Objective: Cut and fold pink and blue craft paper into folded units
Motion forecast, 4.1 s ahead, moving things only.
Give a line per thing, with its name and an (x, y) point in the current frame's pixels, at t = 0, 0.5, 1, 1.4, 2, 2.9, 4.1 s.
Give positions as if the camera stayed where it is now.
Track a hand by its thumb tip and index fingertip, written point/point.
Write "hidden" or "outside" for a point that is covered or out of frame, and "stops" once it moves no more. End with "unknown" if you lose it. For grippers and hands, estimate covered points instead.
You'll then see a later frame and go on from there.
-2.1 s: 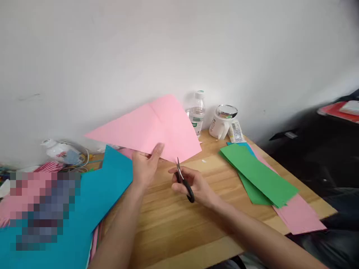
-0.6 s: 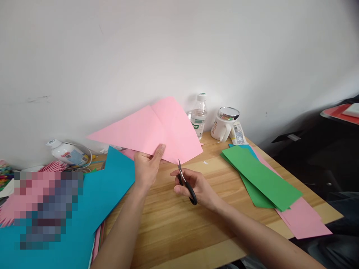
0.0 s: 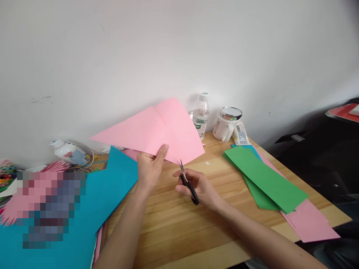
folded pink paper sheet: (159, 133) (161, 133) (169, 145) (171, 144) stops
left hand: (168, 147)/(167, 155) (168, 147)/(167, 152) (177, 152)/(174, 153) (179, 155)/(178, 156) (184, 159)/(183, 160) (183, 159)/(183, 160) (187, 162)/(186, 160)
right hand: (176, 190)/(175, 179) (176, 188)/(176, 179) (177, 185)/(177, 178) (177, 185)/(177, 178) (178, 185)/(180, 179) (178, 186)/(178, 180) (179, 186)/(185, 179)

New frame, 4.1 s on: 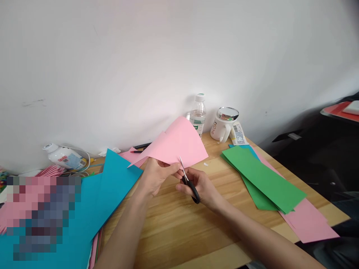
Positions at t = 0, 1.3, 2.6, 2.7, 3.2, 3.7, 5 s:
folded pink paper sheet: (170, 145) (166, 138) (165, 139) (165, 139) (165, 139) (165, 138) (169, 141)
left hand: (184, 165)/(183, 162) (180, 158)/(174, 154) (180, 158)/(176, 158) (180, 158)/(176, 159) (181, 158)/(175, 157) (181, 159)/(174, 154) (186, 162)/(180, 158)

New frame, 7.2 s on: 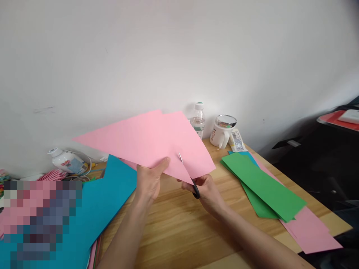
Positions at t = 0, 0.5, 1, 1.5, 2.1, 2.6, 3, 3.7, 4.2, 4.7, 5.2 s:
folded pink paper sheet: (156, 142) (156, 142) (156, 142) (156, 143) (161, 145) (162, 145) (161, 145) (162, 145) stops
left hand: (172, 158)/(157, 142) (173, 158)/(158, 142) (172, 158)/(158, 143) (173, 159)/(159, 143) (177, 162)/(163, 145) (177, 161)/(162, 144) (178, 161)/(164, 145) (179, 161)/(164, 146) (179, 161)/(164, 145) (179, 162)/(163, 145) (180, 163)/(166, 147)
right hand: (180, 187)/(181, 182) (180, 186)/(182, 185) (181, 185)/(183, 187) (181, 186)/(185, 189) (181, 183)/(182, 176) (182, 183)/(181, 173) (183, 182)/(182, 173) (183, 183)/(182, 172) (183, 182)/(182, 173) (183, 182)/(182, 175) (184, 179)/(182, 166)

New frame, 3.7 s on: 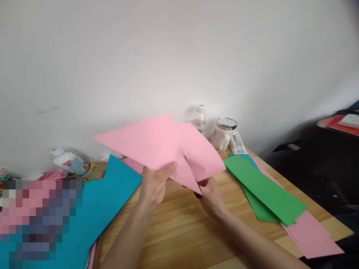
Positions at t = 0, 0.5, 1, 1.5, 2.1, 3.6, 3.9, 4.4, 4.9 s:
folded pink paper sheet: (164, 146) (164, 147) (164, 147) (166, 147) (166, 149) (167, 149) (167, 148) (144, 139) (157, 150)
black-handled scissors: (195, 178) (194, 178) (194, 177) (195, 177) (195, 177) (194, 177) (194, 177) (209, 171) (205, 174)
left hand: (181, 163)/(166, 147) (181, 163)/(166, 147) (181, 163)/(165, 146) (182, 164)/(168, 148) (182, 164)/(167, 147) (182, 165)/(168, 148) (181, 164)/(168, 148) (168, 158)/(156, 145) (159, 152)/(153, 139)
right hand: (184, 184)/(183, 174) (184, 183)/(184, 175) (184, 183)/(184, 177) (185, 181)/(183, 167) (185, 181)/(183, 172) (186, 180)/(185, 167) (183, 184)/(183, 178) (200, 166)/(198, 167) (188, 178)/(195, 171)

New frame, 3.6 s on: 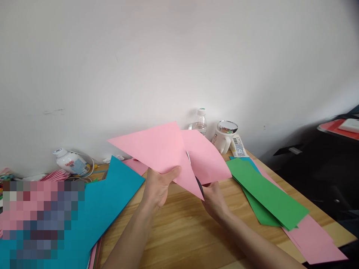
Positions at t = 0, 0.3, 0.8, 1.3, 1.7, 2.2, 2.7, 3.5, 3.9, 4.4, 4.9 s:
folded pink paper sheet: (169, 151) (170, 150) (147, 140) (160, 151) (160, 156) (163, 176) (165, 169) (164, 153) (167, 152) (173, 158) (172, 157)
black-handled scissors: (196, 179) (196, 179) (211, 173) (207, 177) (204, 179) (208, 171) (223, 168) (194, 190) (196, 193) (201, 189) (201, 188)
left hand: (184, 166)/(171, 150) (183, 166)/(170, 150) (170, 160)/(158, 147) (162, 154)/(156, 141) (158, 156)/(152, 143) (154, 168)/(152, 149) (155, 159)/(151, 143) (152, 151)/(140, 135) (157, 152)/(145, 136) (165, 158)/(153, 143) (167, 161)/(156, 144)
right hand: (188, 182)/(187, 169) (185, 186)/(185, 179) (202, 169)/(200, 169) (190, 179)/(197, 173) (190, 179)/(192, 175) (202, 166)/(196, 165) (210, 163)/(214, 160) (187, 202)/(180, 194) (186, 208)/(178, 195) (185, 198)/(181, 185) (185, 196)/(183, 184)

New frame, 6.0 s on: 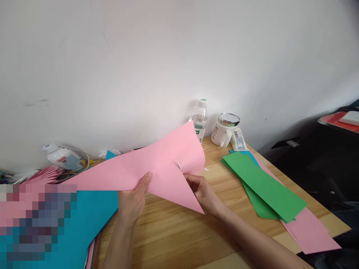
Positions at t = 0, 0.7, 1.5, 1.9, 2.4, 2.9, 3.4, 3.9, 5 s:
folded pink paper sheet: (160, 169) (159, 168) (163, 171) (162, 171) (161, 172) (161, 171) (161, 171) (167, 172) (167, 173)
black-handled scissors: (184, 176) (184, 177) (184, 172) (184, 172) (184, 173) (184, 175) (184, 174) (186, 168) (186, 168)
left hand: (153, 172)/(138, 155) (153, 172)/(139, 156) (157, 173)/(141, 155) (156, 174)/(138, 154) (156, 173)/(138, 154) (156, 173)/(140, 154) (156, 173)/(138, 154) (160, 175)/(143, 156) (161, 176)/(147, 157)
right hand: (178, 203)/(172, 185) (177, 201)/(172, 185) (176, 200)/(175, 182) (176, 198)/(176, 186) (177, 200)/(175, 185) (177, 198)/(176, 186) (176, 195)/(175, 186) stops

